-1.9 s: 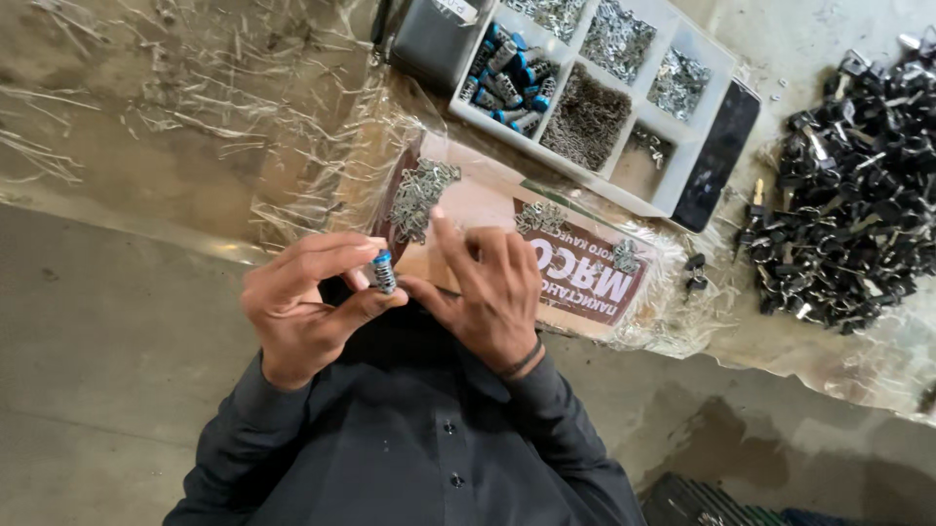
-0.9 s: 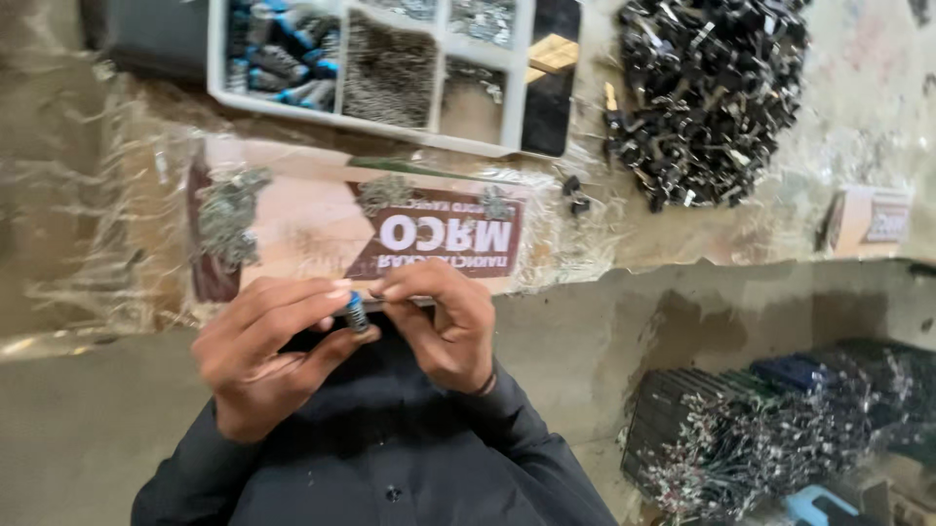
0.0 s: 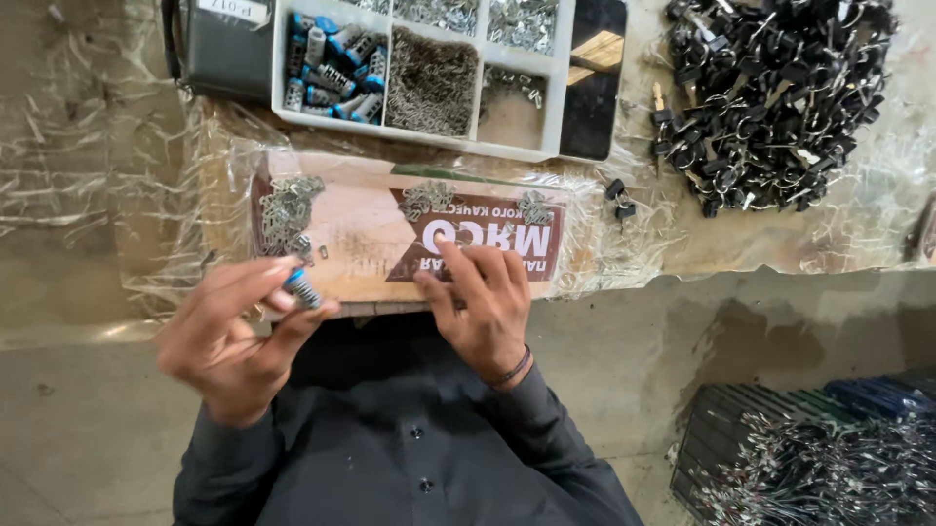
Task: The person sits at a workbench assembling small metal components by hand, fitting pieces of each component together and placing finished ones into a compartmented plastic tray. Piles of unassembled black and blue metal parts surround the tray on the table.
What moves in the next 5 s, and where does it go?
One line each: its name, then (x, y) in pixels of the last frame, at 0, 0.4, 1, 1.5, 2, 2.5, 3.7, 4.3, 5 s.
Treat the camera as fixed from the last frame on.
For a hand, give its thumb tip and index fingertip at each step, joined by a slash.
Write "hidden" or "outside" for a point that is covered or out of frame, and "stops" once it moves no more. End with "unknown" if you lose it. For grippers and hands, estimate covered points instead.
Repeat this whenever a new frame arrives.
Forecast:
silver lock cylinder with blue cap: (304, 289) (347, 296) (369, 295) (423, 312) (429, 319) (433, 323) (301, 310) (414, 321) (418, 320)
small metal lock wafer: (323, 251) (323, 251) (323, 251) (323, 251) (323, 251) (323, 251) (325, 259) (366, 287) (416, 321)
left hand: (328, 297)/(282, 267) (362, 306)/(330, 276) (384, 309)/(354, 277) (428, 326)/(409, 292) (432, 333)/(412, 298) (437, 338)/(419, 304) (323, 321)/(281, 292) (423, 339)/(396, 296) (426, 338)/(403, 306)
right hand: (416, 270)/(440, 232) (395, 308)/(419, 263) (404, 301)/(421, 238) (449, 318)/(450, 308) (451, 321)/(460, 316) (448, 323)/(458, 322) (361, 312)/(348, 258) (441, 323)/(434, 314) (443, 331)/(441, 314)

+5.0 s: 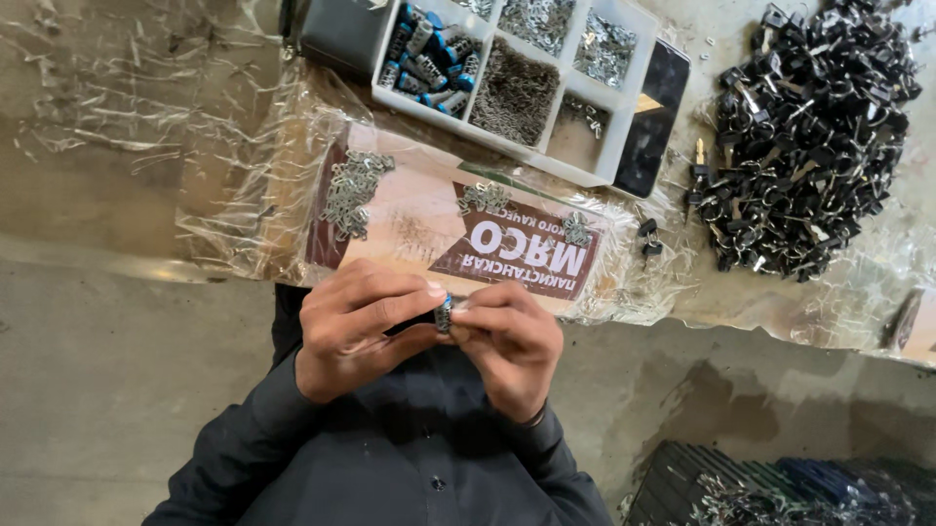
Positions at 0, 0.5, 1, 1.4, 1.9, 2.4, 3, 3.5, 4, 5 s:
silver lock cylinder with blue cap: (443, 313) (446, 310) (463, 277) (465, 279) (447, 289) (430, 293) (432, 299) (430, 276) (460, 288) (454, 288)
pair of black-headed keys on a ring: (648, 238) (648, 238) (638, 271) (516, 285) (487, 292) (473, 293) (523, 297) (542, 273) (536, 264) (536, 264)
left hand: (445, 332)/(435, 295) (426, 320)/(438, 296) (460, 290)/(466, 266) (467, 291)/(475, 268) (444, 302)/(438, 272) (433, 304)/(428, 275) (412, 292)/(412, 272) (435, 285)/(440, 260) (452, 298)/(461, 261) (445, 299)/(454, 260)
right hand: (458, 329)/(461, 312) (530, 306)/(539, 298) (622, 268)/(632, 260) (511, 290)/(520, 271) (471, 300)/(475, 278) (458, 300)/(463, 280) (540, 292)/(543, 275) (521, 257)/(528, 248) (466, 312)/(483, 292) (465, 303)/(468, 288)

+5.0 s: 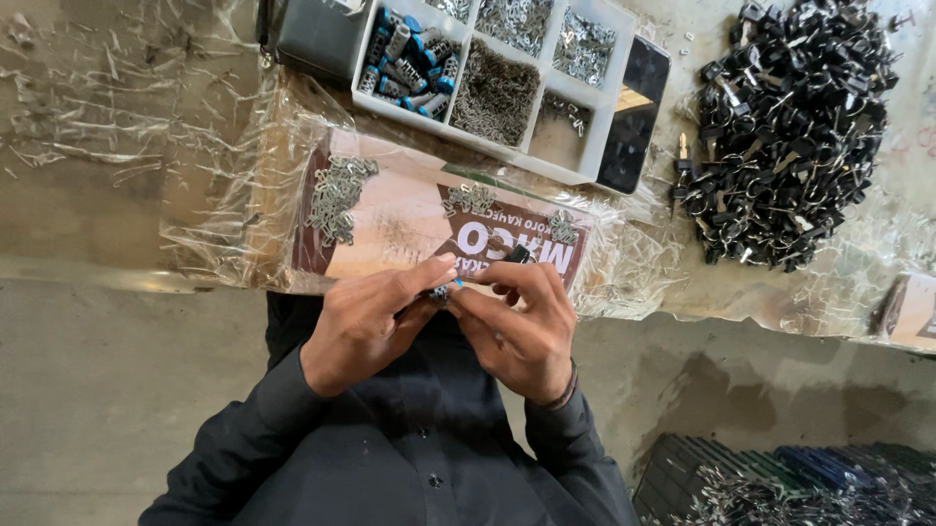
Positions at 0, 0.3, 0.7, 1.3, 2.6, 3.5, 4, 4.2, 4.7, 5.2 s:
silver lock cylinder with blue cap: (445, 289) (411, 260) (398, 255) (431, 282) (441, 295) (447, 298) (435, 302) (441, 297) (421, 286) (324, 245)
pair of black-headed keys on a ring: (516, 259) (516, 259) (516, 259) (516, 259) (525, 267) (496, 295) (481, 300) (468, 291) (460, 280) (581, 273)
left hand: (437, 300)/(443, 262) (409, 270)/(406, 230) (397, 262)/(392, 226) (424, 292)/(431, 260) (431, 301)/(443, 279) (445, 307)/(448, 282) (440, 311)/(442, 288) (435, 307)/(434, 286) (419, 298)/(415, 267) (351, 258)/(345, 234)
right hand: (457, 304)/(459, 289) (456, 276)/(461, 266) (402, 294)/(454, 218) (485, 305)/(485, 294) (514, 275)/(544, 255) (499, 298)/(513, 284) (489, 308)/(497, 292) (474, 304)/(484, 287) (461, 293)/(465, 273) (576, 276)/(584, 267)

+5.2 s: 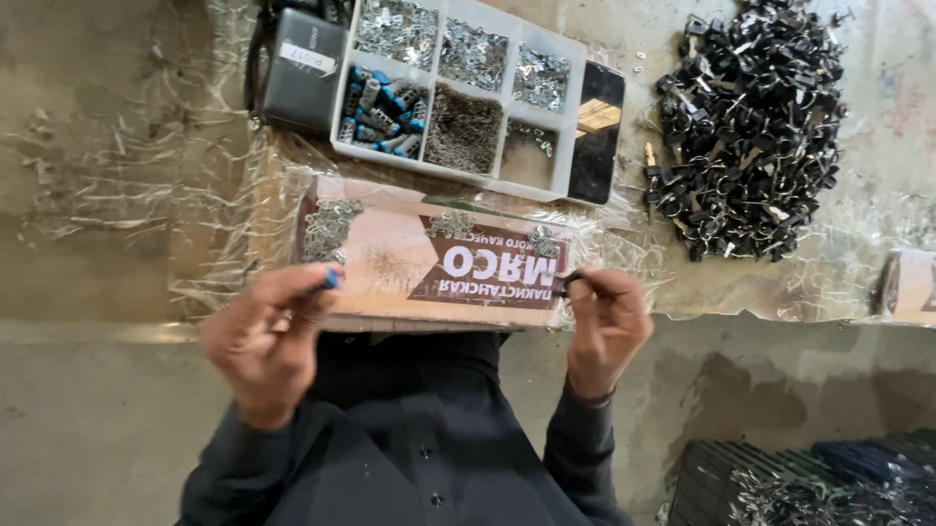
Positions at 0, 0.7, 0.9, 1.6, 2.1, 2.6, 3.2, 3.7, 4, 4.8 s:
silver lock cylinder with blue cap: (322, 282) (443, 313) (454, 316) (453, 317) (379, 293) (381, 291) (396, 299) (441, 317) stops
pair of black-headed keys on a ring: (569, 282) (519, 282) stops
left hand: (349, 291)/(340, 270) (445, 324)/(446, 292) (452, 327)/(450, 285) (447, 332)/(449, 284) (379, 299)/(361, 258) (379, 297)/(360, 258) (398, 305)/(383, 267) (435, 322)/(432, 300) (432, 325)/(436, 302) (427, 329)/(440, 302)
right hand: (566, 286)/(572, 276) (522, 301)/(536, 291) (474, 342)/(487, 324) (465, 335)/(463, 319) (442, 288)/(452, 266) (400, 314)/(432, 257) (449, 332)/(442, 325) (452, 334)/(474, 332) (448, 332)/(476, 345) (460, 332)/(489, 326)

